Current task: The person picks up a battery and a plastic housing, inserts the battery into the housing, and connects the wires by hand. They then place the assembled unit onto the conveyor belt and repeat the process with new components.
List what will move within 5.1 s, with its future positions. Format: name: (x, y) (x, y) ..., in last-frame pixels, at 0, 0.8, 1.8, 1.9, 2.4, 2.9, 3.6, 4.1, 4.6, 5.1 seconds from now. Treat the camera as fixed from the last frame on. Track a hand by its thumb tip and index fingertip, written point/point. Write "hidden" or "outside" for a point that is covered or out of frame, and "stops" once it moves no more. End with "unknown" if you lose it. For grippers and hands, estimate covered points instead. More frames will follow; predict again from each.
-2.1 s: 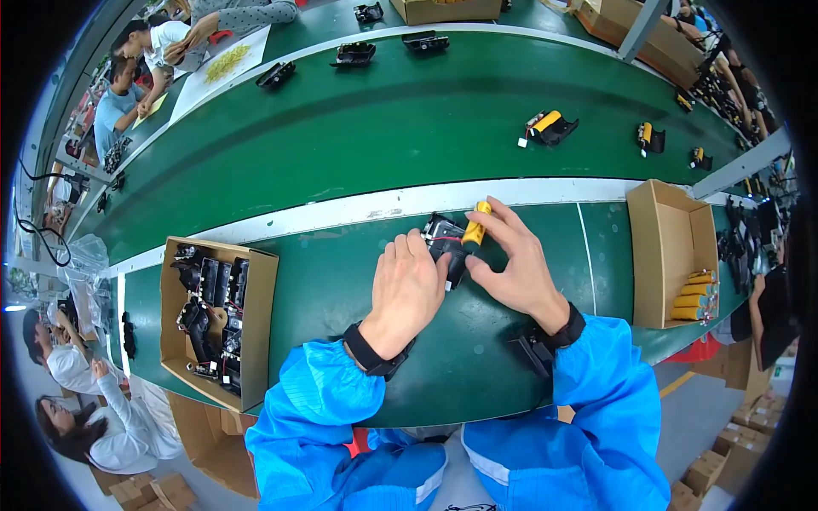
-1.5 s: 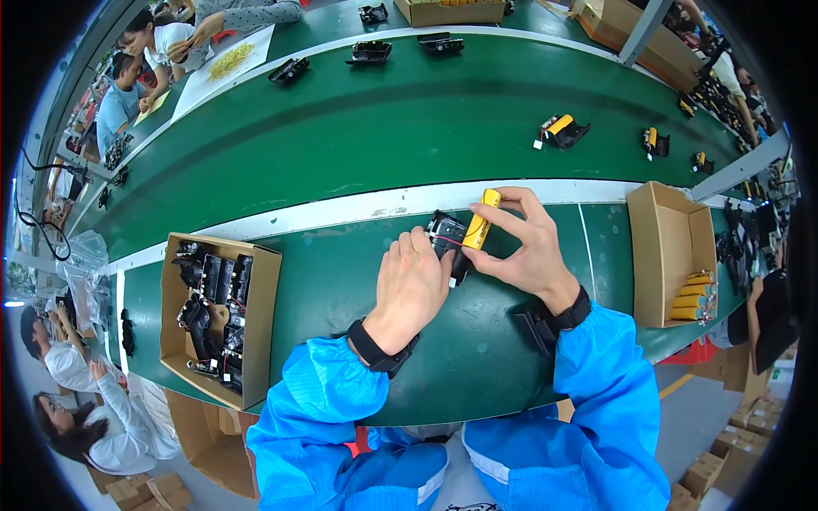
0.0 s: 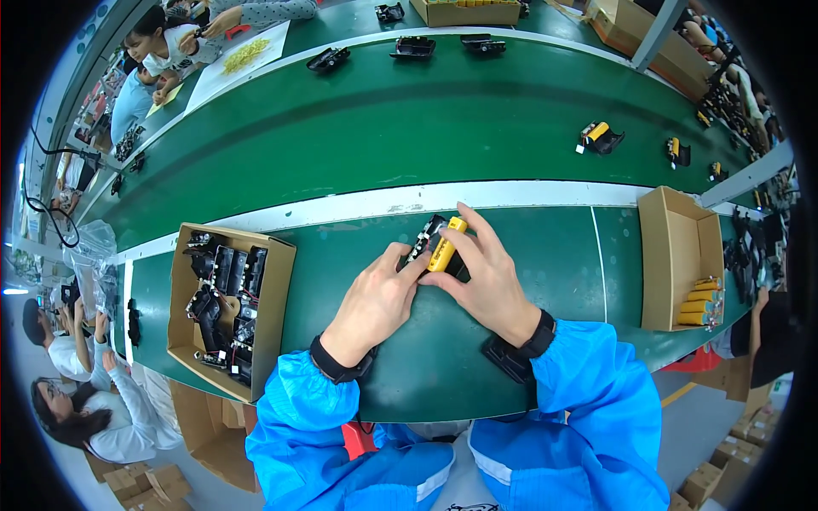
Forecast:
black plastic housing: (436, 245) (437, 250) (450, 249) (451, 250) (454, 232) (470, 252) (525, 124) stops
yellow battery: (447, 244) (442, 245) (450, 239) (451, 239) (458, 231) (463, 234) (518, 115) stops
black plastic housing: (413, 47) (413, 47) (413, 47) (413, 47) (413, 47) (413, 47) (413, 47) (539, 60) (480, 234) (457, 205)
yellow battery: hidden hidden hidden hidden hidden hidden (736, 375) (630, 302) (545, 281) (515, 295)
left hand: (414, 283)/(425, 259) (400, 278)/(420, 230) (426, 260)/(408, 248) (425, 259)/(404, 247) (426, 252)/(413, 233) (441, 244)/(419, 225) (466, 71)/(461, 62) (460, 126)/(457, 122) (448, 282)/(458, 261) (465, 257)/(451, 220)
right hand: (430, 279)/(443, 240) (416, 275)/(434, 227) (426, 273)/(434, 229) (425, 273)/(435, 229) (427, 269)/(440, 230) (708, 276)/(714, 261) (773, 367)/(770, 362) (637, 263)/(632, 259) (532, 241)/(528, 244) (484, 242)/(488, 238)

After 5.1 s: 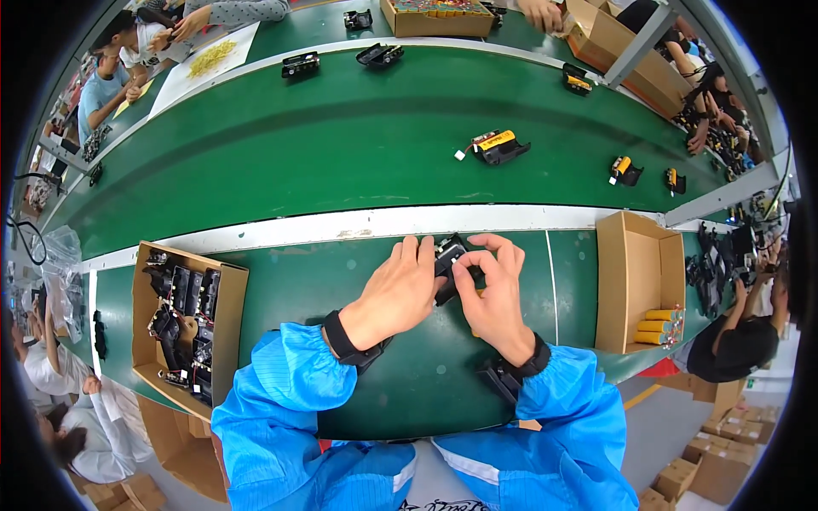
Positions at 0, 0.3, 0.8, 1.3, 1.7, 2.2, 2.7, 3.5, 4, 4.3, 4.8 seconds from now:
black plastic housing: (451, 263) (446, 262) (436, 258) (434, 259) (425, 265) (414, 260) (388, 254) (361, 261) (375, 253) (407, 228) (413, 136)
yellow battery: (486, 317) (466, 323) (454, 318) (447, 307) (459, 289) (434, 261) (392, 265) (363, 256) (363, 242) (398, 217) (403, 132)
black plastic housing: (300, 65) (300, 65) (300, 65) (300, 65) (300, 65) (300, 65) (300, 65) (300, 65) (300, 65) (300, 65) (337, 51)
left hand: (436, 279)/(424, 243) (433, 282)/(425, 250) (428, 283)/(417, 247) (425, 281)/(411, 258) (421, 283)/(404, 263) (416, 278)/(397, 263) (381, 292)/(384, 259) (362, 286)/(364, 256) (364, 253)/(342, 243) (402, 231)/(382, 216) (367, 81)/(357, 68)
right hand: (457, 267)/(461, 263) (445, 260)/(448, 253) (436, 258)/(437, 251) (433, 264)/(434, 257) (467, 303)/(462, 282) (442, 281)/(444, 250) (404, 283)/(399, 261) (373, 286)/(377, 249) (467, 287)/(474, 265) (641, 303)/(649, 303) (652, 316)/(661, 318)

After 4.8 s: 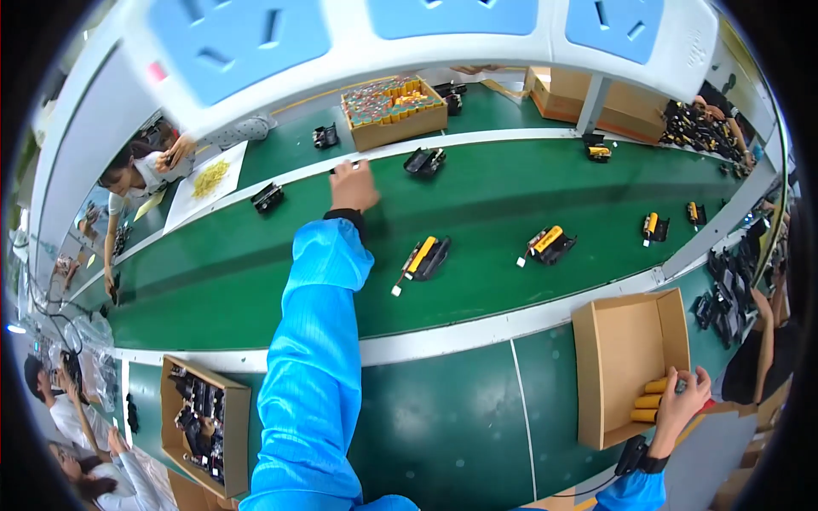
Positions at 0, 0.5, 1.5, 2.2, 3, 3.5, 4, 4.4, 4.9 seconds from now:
black plastic housing: (345, 170) (366, 236) (310, 424) (352, 376) (340, 388) (337, 390) (330, 387) (333, 388) (322, 378)
yellow battery: (657, 386) (657, 366) (412, 449) (412, 428) (390, 414) (391, 411) (385, 404) (395, 363) (354, 373)
left hand: (379, 189)/(367, 176) (351, 256)/(367, 236) (369, 407)/(371, 402) (366, 371)/(342, 340) (357, 391)/(350, 365) (352, 395)/(349, 369) (353, 392)/(344, 364) stops
right hand: (683, 373)/(691, 373) (687, 380)/(682, 377) (381, 402)/(380, 383) (383, 382)/(380, 380) (363, 370)/(364, 368) (358, 365)/(360, 368) (379, 406)/(383, 395) (398, 369)/(391, 353) (349, 392)/(344, 376)

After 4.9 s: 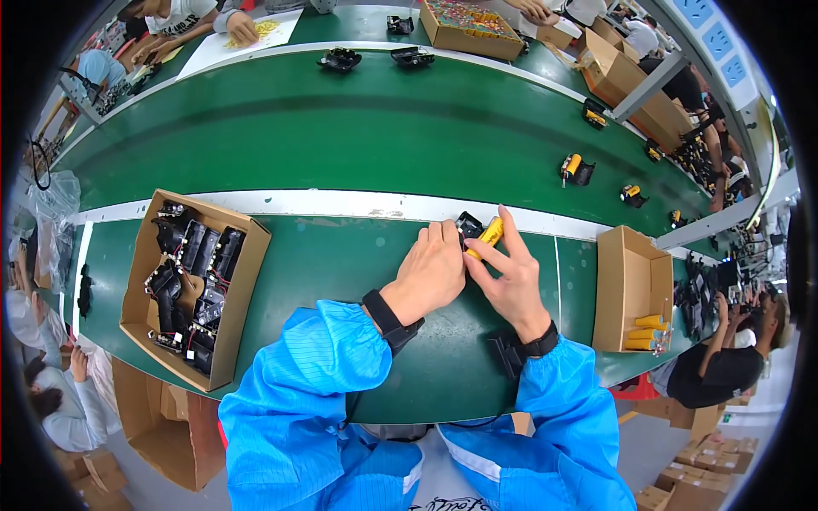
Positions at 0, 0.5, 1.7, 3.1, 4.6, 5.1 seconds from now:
black plastic housing: (468, 234) (462, 242) (449, 229) (435, 219) (455, 134) (455, 134)
yellow battery: (486, 238) (465, 242) (452, 219) (427, 208) (448, 128) (448, 128)
black plastic housing: (412, 57) (412, 57) (412, 57) (412, 57) (391, 201) (361, 208)
yellow battery: hidden hidden hidden hidden (475, 276) (413, 268)
left hand: (453, 264)/(449, 231) (432, 269)/(446, 235) (433, 239)/(421, 234) (384, 218)/(373, 203) (356, 214)/(385, 205) (382, 234)/(361, 209)
right hand: (470, 260)/(474, 240) (444, 257)/(453, 231) (432, 258)/(441, 219) (572, 269)/(588, 255) (470, 234)/(465, 241) (392, 221)/(389, 229)

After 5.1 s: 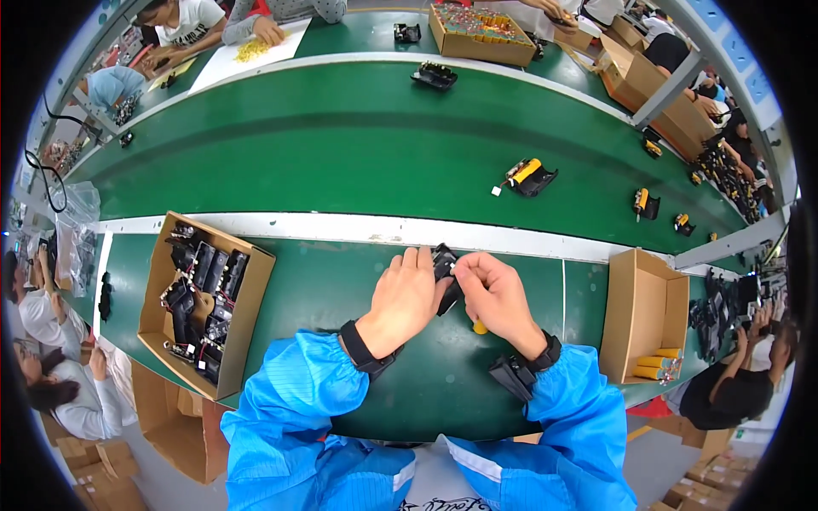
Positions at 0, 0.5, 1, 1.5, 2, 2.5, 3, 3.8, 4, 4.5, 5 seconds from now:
black plastic housing: (446, 275) (444, 273) (442, 266) (436, 264) (437, 277) (440, 282) (427, 271) (406, 269) (407, 271) (398, 271) (396, 273)
yellow battery: (481, 324) (459, 325) (448, 332) (440, 323) (463, 306) (474, 278) (427, 280) (407, 271) (408, 271) (402, 273) (392, 265)
left hand: (443, 282)/(420, 253) (442, 289)/(431, 256) (432, 286)/(427, 261) (428, 286)/(422, 259) (436, 284)/(420, 260) (440, 290)/(423, 267) (435, 293)/(419, 269) (389, 304)/(402, 284) (390, 305)/(402, 284) (380, 304)/(399, 283) (394, 283)/(388, 253)
right hand: (459, 272)/(454, 281) (448, 270)/(446, 268) (441, 271)/(439, 268) (433, 265)/(433, 265) (469, 318)/(467, 305) (488, 284)/(481, 265) (440, 294)/(439, 275) (411, 297)/(415, 275) (407, 298)/(413, 275) (407, 301)/(412, 266) (396, 301)/(403, 258)

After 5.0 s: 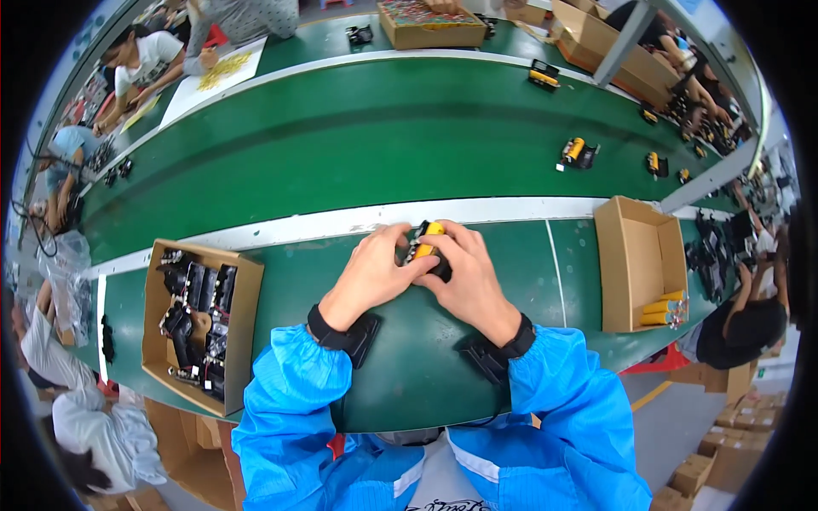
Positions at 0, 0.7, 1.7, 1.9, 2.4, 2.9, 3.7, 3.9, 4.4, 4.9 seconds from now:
black plastic housing: (429, 250) (412, 246) (386, 231) (383, 238) (376, 150) (402, 137) stops
yellow battery: (428, 243) (408, 241) (381, 236) (375, 226) (365, 142) (392, 137) stops
black plastic housing: hidden hidden hidden hidden hidden (184, 271) (195, 257) (197, 258) (317, 262) hidden
yellow battery: hidden hidden hidden hidden hidden (672, 245) (511, 298) (516, 300) (443, 268) (441, 294)
left hand: (420, 261)/(408, 233) (412, 252)/(403, 242) (407, 238)/(403, 229) (404, 253)/(388, 239) (371, 160)/(347, 159) (187, 266)/(178, 261) (200, 293)/(200, 249) (196, 284)/(204, 245) (278, 275)/(312, 225) (400, 297)/(430, 274)
right hand: (424, 278)/(425, 236) (408, 278)/(415, 232) (422, 270)/(435, 233) (569, 276)/(579, 252) (643, 294)/(648, 284) (687, 249)/(687, 240) (522, 266)/(497, 256) (522, 271)/(500, 264) (439, 278)/(423, 246) (428, 305)/(412, 265)

